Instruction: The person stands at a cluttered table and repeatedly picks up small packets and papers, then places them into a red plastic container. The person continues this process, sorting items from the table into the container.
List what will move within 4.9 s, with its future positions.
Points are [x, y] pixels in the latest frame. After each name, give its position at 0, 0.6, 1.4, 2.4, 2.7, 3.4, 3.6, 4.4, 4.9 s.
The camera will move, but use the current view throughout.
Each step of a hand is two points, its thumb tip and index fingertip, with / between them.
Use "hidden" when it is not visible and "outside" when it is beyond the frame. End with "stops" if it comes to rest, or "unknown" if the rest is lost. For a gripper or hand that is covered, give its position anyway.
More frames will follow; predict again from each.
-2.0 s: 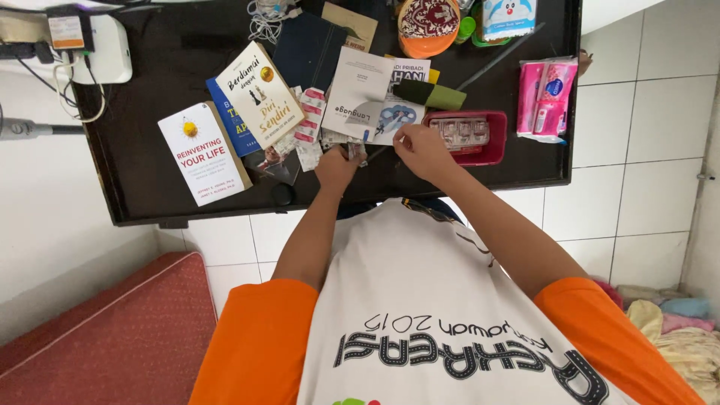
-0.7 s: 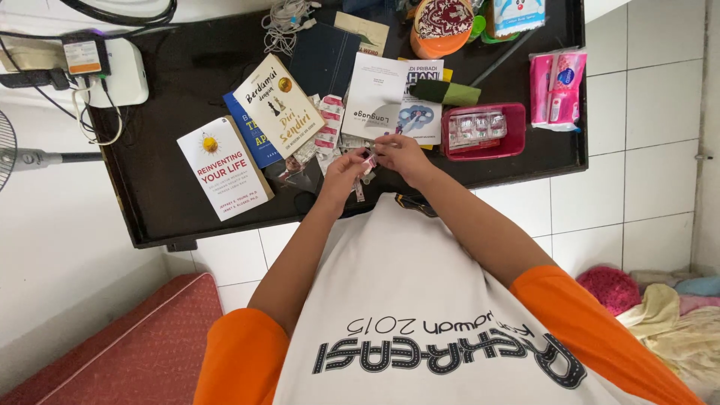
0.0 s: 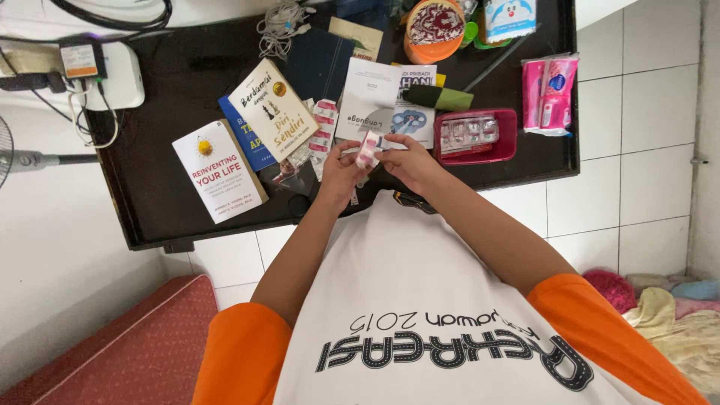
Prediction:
pink and silver pill strip: [368, 150] [432, 131] [458, 137] [467, 140] [468, 138] [476, 134] [475, 133] [454, 133] [458, 131]
left hand: [367, 158]/[359, 146] [393, 136]/[384, 126] [417, 134]/[407, 126] [427, 136]/[432, 141] [429, 131]/[433, 146] [420, 144]/[431, 157] [441, 142]/[442, 151] [435, 146]/[436, 149] [435, 138]/[438, 140]
right hand: [378, 155]/[384, 139] [446, 129]/[455, 96] [468, 134]/[470, 115] [475, 143]/[473, 131] [476, 130]/[472, 126] [484, 135]/[483, 139] [474, 149]/[470, 144] [460, 151]/[460, 135] [458, 147]/[459, 146]

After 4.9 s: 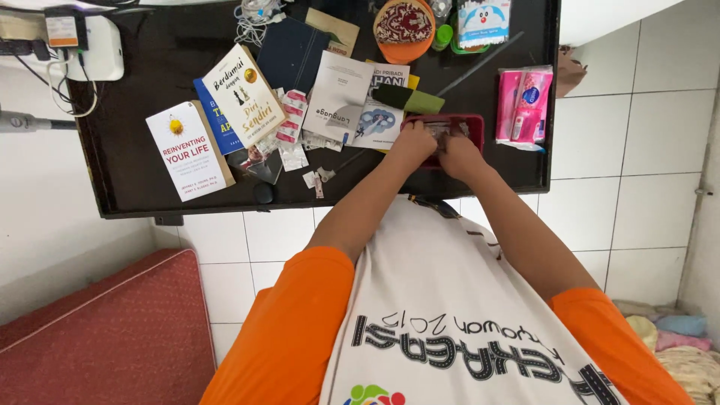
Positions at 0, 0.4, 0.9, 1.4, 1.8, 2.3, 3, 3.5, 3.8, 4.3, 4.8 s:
pink and silver pill strip: [441, 134] [426, 137] [426, 137] [426, 137] [426, 137] hidden hidden hidden hidden hidden hidden
small narrow pink pill strip: [318, 187] [318, 187] [313, 181] [304, 171] [369, 148] [450, 157] hidden hidden hidden hidden hidden
left hand: [421, 139]/[424, 141] [350, 156]/[356, 146] [319, 181]/[317, 169] [311, 172]/[308, 162] [369, 150]/[361, 142] [445, 161]/[438, 166] [437, 159]/[434, 168] [432, 159]/[433, 164] [433, 161]/[434, 166] [433, 159]/[433, 167] [382, 153]/[374, 153]
right hand: [442, 150]/[443, 150] [436, 144]/[428, 133] [379, 144]/[371, 139] [369, 151]/[362, 147] [379, 151]/[379, 138] [454, 158]/[453, 150] [449, 160]/[451, 162] [451, 160]/[453, 161] [450, 162]/[453, 161] [453, 158]/[453, 161] [454, 128]/[459, 122]

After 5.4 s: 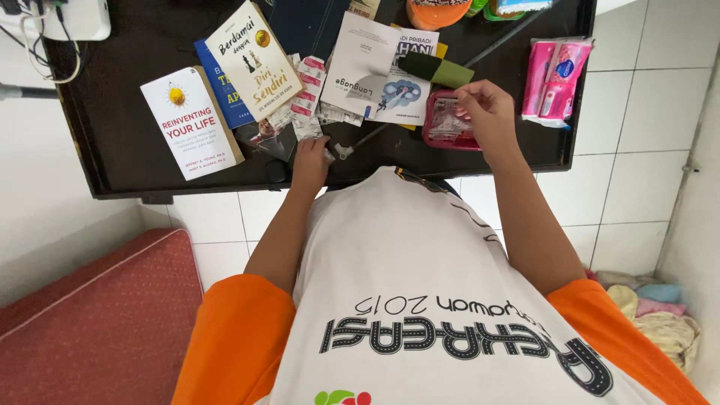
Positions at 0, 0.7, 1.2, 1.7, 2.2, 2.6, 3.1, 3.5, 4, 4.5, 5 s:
small square white pill packet: [326, 155] [414, 125] [462, 132] hidden hidden hidden hidden hidden hidden hidden hidden
left hand: [328, 156]/[327, 136] [409, 122]/[413, 113] [462, 127]/[461, 121] [431, 159]/[433, 151] [431, 144]/[431, 152] [429, 143]/[431, 152] [429, 148]/[430, 154] [430, 147]/[431, 153] [327, 120]/[327, 101] [304, 113]/[306, 110] [314, 110]/[315, 111]
right hand: [460, 94]/[456, 94] [464, 119]/[466, 111] [473, 132]/[472, 119] [474, 130]/[466, 130] [476, 130]/[473, 130] [476, 126]/[473, 125] [477, 132]/[476, 131] [460, 130]/[465, 135] [471, 118]/[469, 122] [442, 108]/[447, 104] [445, 111]/[447, 109]

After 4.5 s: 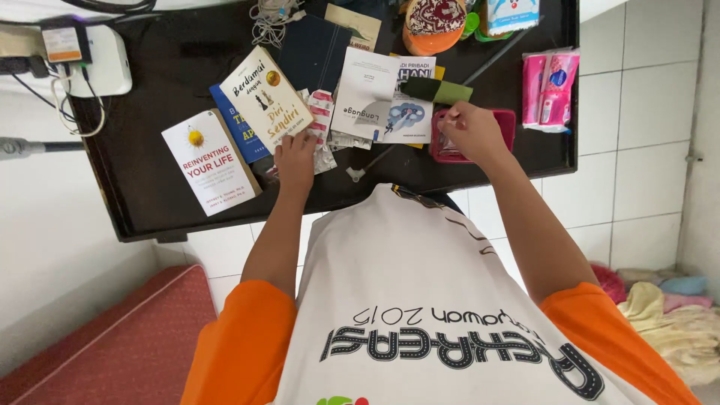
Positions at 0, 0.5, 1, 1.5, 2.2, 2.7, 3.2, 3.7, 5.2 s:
large pink-striped foil pill strip: [319, 116] [326, 117] [404, 118] [467, 124] [455, 140] [453, 139] [452, 141] [452, 140] [459, 140]
left hand: [312, 143]/[313, 140] [321, 140]/[323, 141] [370, 129]/[368, 128] [438, 124]/[432, 127] [433, 141]/[437, 144] [425, 139]/[435, 154] [421, 143]/[432, 156] [425, 144]/[432, 151] [430, 155]/[445, 146]
right hand: [443, 127]/[447, 123] [445, 130]/[447, 127] [452, 122]/[456, 99] [488, 124]/[493, 117] [475, 138]/[469, 140] [478, 144]/[475, 147] [478, 148]/[474, 146] [475, 147]/[473, 149] [451, 160]/[458, 150]

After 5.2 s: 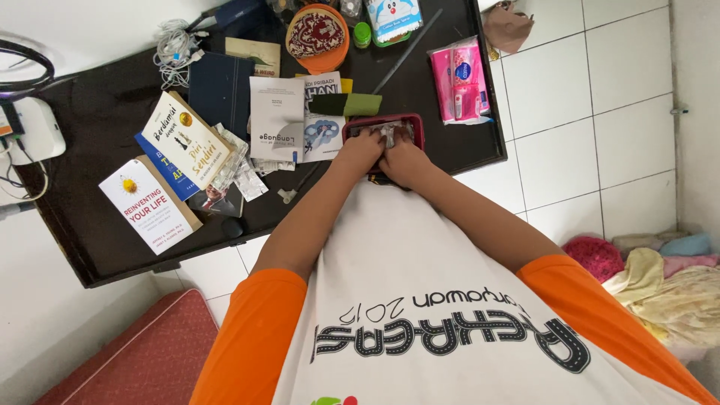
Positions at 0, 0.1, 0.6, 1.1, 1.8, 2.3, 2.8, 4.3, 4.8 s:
large pink-striped foil pill strip: [387, 135] [387, 135] [383, 135] [384, 137] [383, 138] [370, 142] [366, 136] [366, 136] hidden
blue and silver blister pack: hidden hidden hidden hidden hidden hidden [253, 177] [309, 150] [363, 141]
left hand: [366, 154]/[379, 142] [366, 154]/[378, 143] [370, 152]/[379, 140] [372, 150]/[380, 138] [373, 138]/[384, 130] [294, 164]/[297, 156] [272, 163]/[262, 171] [301, 159]/[300, 151] [356, 140]/[358, 135]
right hand: [376, 158]/[386, 146] [378, 157]/[389, 153] [382, 159]/[396, 163] [380, 158]/[395, 165] [387, 153]/[394, 154] [377, 152]/[379, 146] [364, 152]/[365, 152] [334, 152]/[331, 141] [381, 138]/[376, 128]

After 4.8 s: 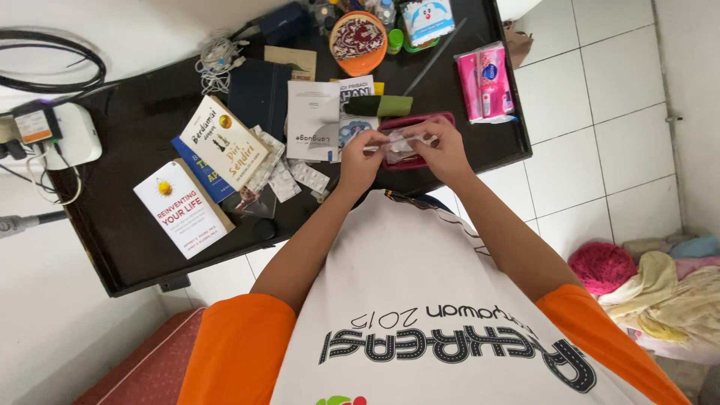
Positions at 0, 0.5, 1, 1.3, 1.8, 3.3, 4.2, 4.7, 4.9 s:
blue and silver blister pack: [394, 144] [409, 141] [410, 140] [411, 140] [412, 135] [406, 123] stops
silver blister pack: [309, 177] [309, 177] [309, 177] [309, 177] [309, 177] [300, 166] [310, 157] stops
left hand: [387, 143]/[388, 139] [391, 149]/[396, 155] [398, 161]/[395, 160] [394, 164]/[395, 162] [394, 166]/[395, 167] [326, 169]/[331, 160] [331, 177]/[334, 161] [329, 182]/[333, 166] [334, 176]/[339, 166]
right hand: [410, 142]/[407, 132] [417, 149]/[416, 137] [413, 152]/[406, 148] [412, 155]/[406, 150] [410, 154]/[406, 151] [415, 126]/[411, 126] [398, 137]/[393, 138] [406, 139]/[401, 137] [405, 137]/[402, 136]

